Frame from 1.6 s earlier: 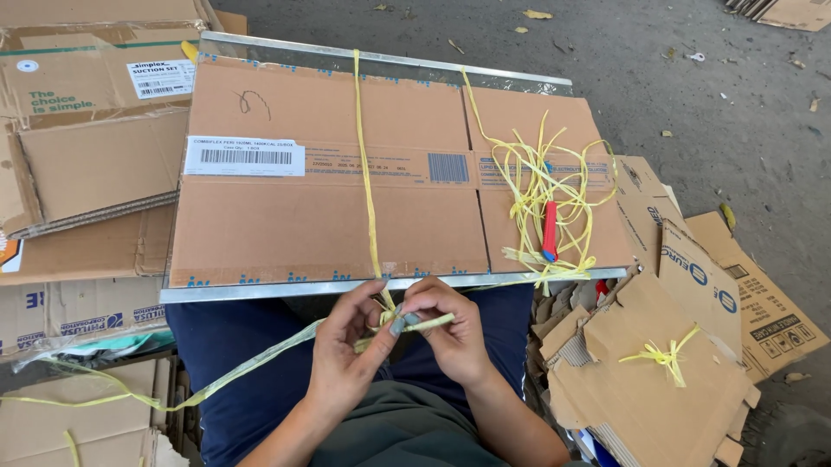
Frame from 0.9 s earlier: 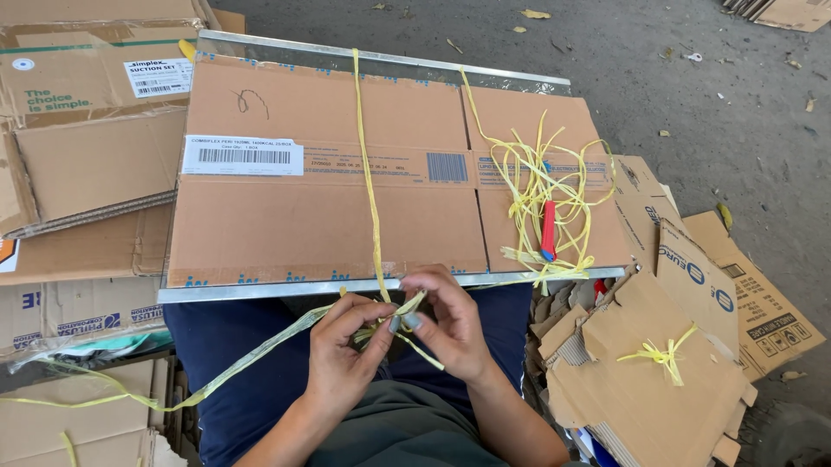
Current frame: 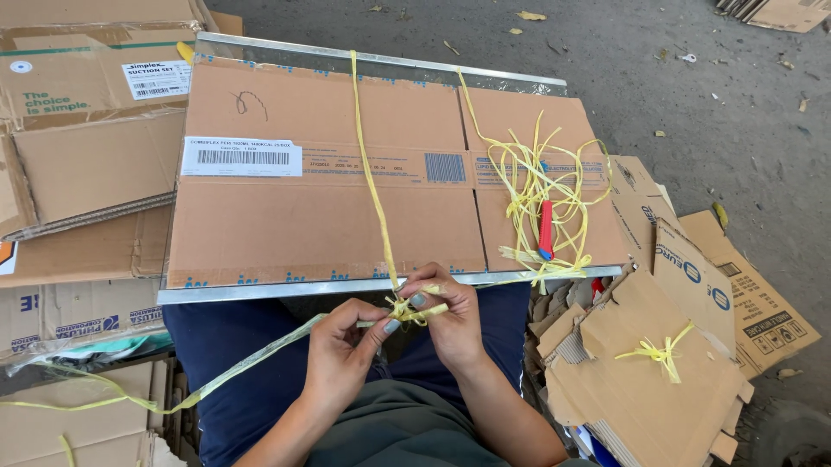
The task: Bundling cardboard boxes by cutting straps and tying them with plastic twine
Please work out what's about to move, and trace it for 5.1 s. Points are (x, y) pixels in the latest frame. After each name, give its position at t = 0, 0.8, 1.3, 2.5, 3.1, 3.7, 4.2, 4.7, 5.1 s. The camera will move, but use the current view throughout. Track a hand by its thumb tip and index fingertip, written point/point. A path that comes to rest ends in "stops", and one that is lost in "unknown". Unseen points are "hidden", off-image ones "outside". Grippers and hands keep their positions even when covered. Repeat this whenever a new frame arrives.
long yellow plastic twine: (403, 309) (393, 299) (401, 300) (380, 311) (378, 280) (359, 287) (377, 259) (366, 249) (368, 254)
left hand: (393, 326)/(390, 322) (380, 324)/(381, 323) (395, 353)/(396, 310) (386, 334)/(398, 343) (368, 320)/(379, 310) (354, 323)/(360, 312) (376, 327)/(380, 330) (366, 314)/(372, 317) (359, 318)/(365, 308)
right hand: (410, 299)/(403, 295) (393, 331)/(380, 272) (405, 296)/(385, 288) (387, 298)/(366, 305) (373, 252)/(370, 265) (370, 275)/(361, 279) (355, 208)/(361, 212) (353, 187)/(347, 182) (356, 199)/(355, 172)

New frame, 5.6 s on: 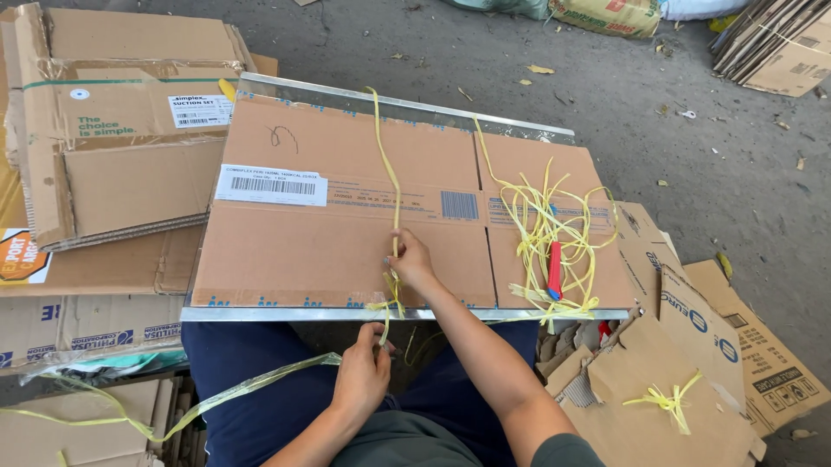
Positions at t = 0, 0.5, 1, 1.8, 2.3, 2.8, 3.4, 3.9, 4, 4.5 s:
long yellow plastic twine: (392, 296) (393, 273) (398, 275) (417, 280) (408, 284) (399, 295) (389, 293) (403, 281) stops
left hand: (381, 354)/(382, 330) (376, 359)/(376, 342) (378, 341)/(386, 339) (403, 415)/(416, 417) (404, 386)/(416, 380) (348, 460)/(371, 441) (362, 373)/(358, 365) (386, 394)/(382, 384) (386, 400)/(383, 390) (370, 364)/(369, 350)
right hand: (392, 258)/(393, 235) (411, 169)/(406, 162) (397, 225)/(414, 204) (415, 212)/(416, 189) (398, 360)/(376, 344) (371, 366)/(382, 373) (387, 359)/(388, 351) (398, 368)/(397, 363) (390, 379)/(381, 367) (416, 306)/(402, 294)

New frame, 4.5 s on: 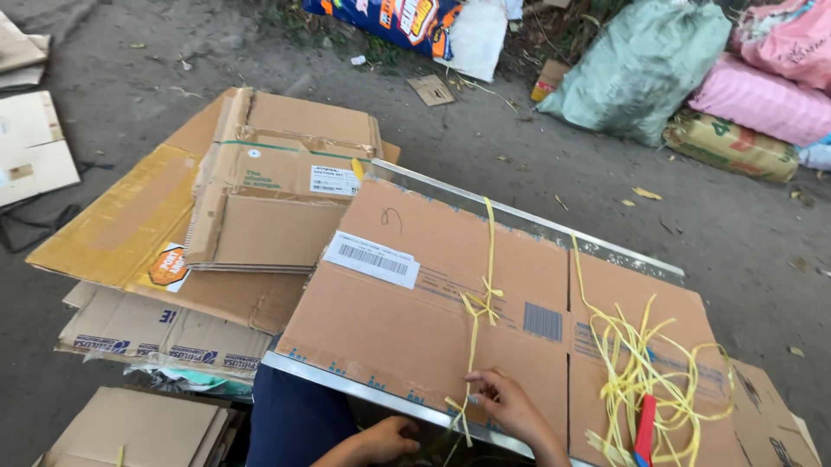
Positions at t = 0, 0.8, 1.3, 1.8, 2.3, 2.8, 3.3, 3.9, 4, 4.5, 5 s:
long yellow plastic twine: (470, 370) (466, 354) (463, 361) (459, 363) (458, 369) (460, 369) (459, 363) (460, 365) (460, 365) (466, 375) (501, 365)
left hand: (414, 448)/(416, 432) (429, 438)/(428, 429) (438, 432)/(443, 425) (445, 442)/(454, 431) (444, 441)/(454, 431) (443, 436)/(451, 429) (448, 439)/(453, 428) (446, 441)/(453, 431) (444, 438)/(451, 432) (443, 445)/(462, 443) (474, 424)/(514, 399)
right hand: (477, 401)/(465, 384) (460, 391)/(456, 363) (465, 406)/(453, 385) (463, 419)/(456, 407) (462, 414)/(457, 410) (455, 418)/(453, 417) (458, 420)/(458, 416) (460, 423)/(456, 421) (459, 424)/(457, 422) (460, 440)/(464, 436) (508, 422)/(515, 400)

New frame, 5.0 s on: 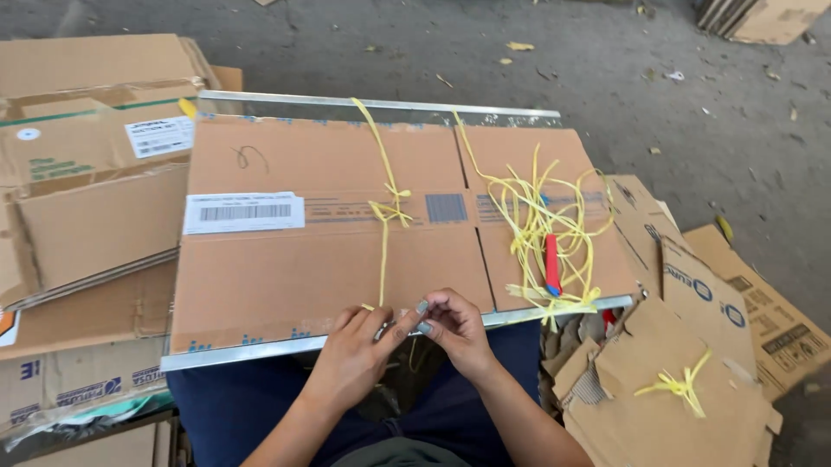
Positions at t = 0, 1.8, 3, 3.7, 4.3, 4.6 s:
long yellow plastic twine: (383, 285) (384, 269) (410, 275) stops
torn brown cardboard sheet: (675, 392) (673, 401) (737, 422) (730, 421) (718, 422) (749, 436)
left hand: (391, 343)/(418, 306) (383, 368)/(385, 360) (580, 418)/(574, 399) (587, 435)/(568, 388) (584, 414)/(574, 404) (586, 428)/(574, 414)
right hand: (423, 327)/(423, 305) (718, 447)/(766, 455) outside outside outside outside

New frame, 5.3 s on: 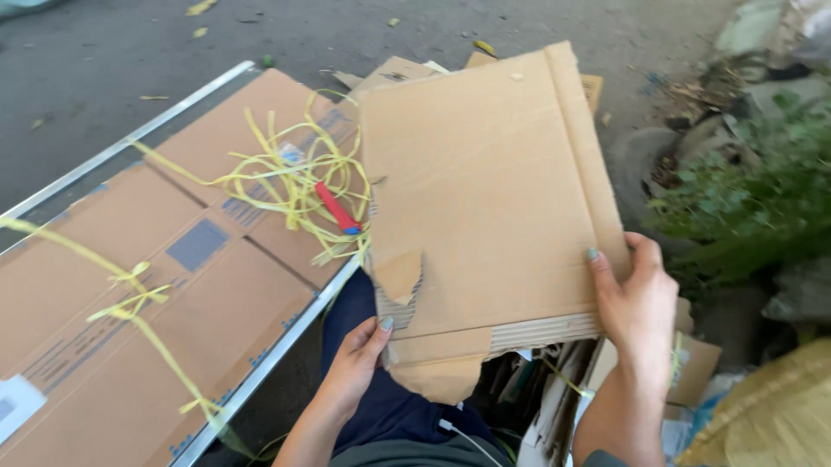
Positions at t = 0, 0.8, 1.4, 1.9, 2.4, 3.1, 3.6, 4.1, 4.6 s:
torn brown cardboard sheet: (483, 214) (183, 255) (185, 283) (183, 284) (181, 285) (120, 304) stops
left hand: (388, 324)/(404, 323) (70, 452)/(65, 427) (75, 442)/(77, 436) (86, 432)/(50, 426) (76, 438)/(42, 434) (300, 340)/(303, 331) (404, 321)/(394, 299) (414, 324)/(401, 294) (404, 307)/(380, 290)
right hand: (598, 260)/(629, 241) (262, 266)/(259, 230) (234, 278)/(230, 247) (232, 281)/(219, 256) (245, 278)/(235, 248) (411, 261)/(401, 246) (523, 271)/(549, 243) (571, 276)/(604, 265) (570, 287)/(583, 276)

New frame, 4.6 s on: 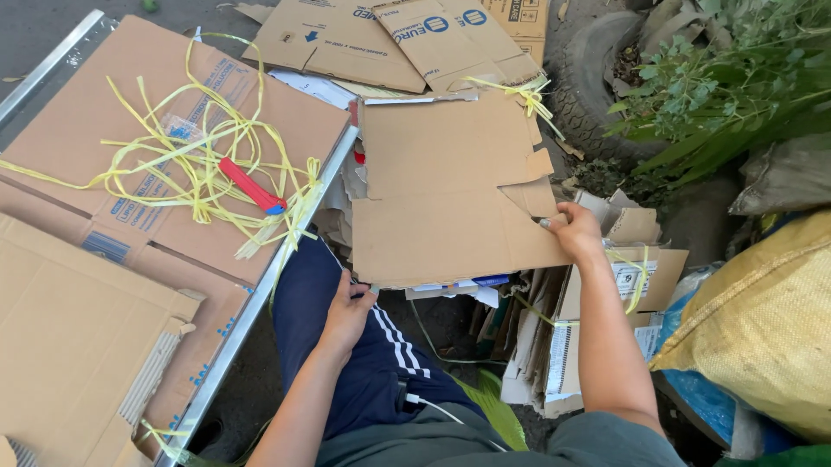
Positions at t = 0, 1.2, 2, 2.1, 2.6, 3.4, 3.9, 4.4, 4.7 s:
flattened cardboard piece with flaps: (452, 192) (449, 199) (454, 207) (455, 208) (466, 224) (484, 247) (487, 241) (372, 240) (240, 288)
left hand: (375, 290)/(347, 274) (368, 295)/(358, 280) (366, 292)/(367, 283) (367, 290)/(367, 282) (371, 297)/(367, 285) (356, 286)/(362, 297) (351, 291)/(359, 295) (215, 374)/(220, 372) outside
right hand: (547, 223)/(558, 208) (532, 205)/(561, 191) (557, 185)/(564, 181) (560, 190)/(567, 185) (572, 217)/(577, 195) (618, 233)/(631, 187) (641, 236)/(660, 170) (524, 198)/(513, 141) (366, 197)/(335, 153)

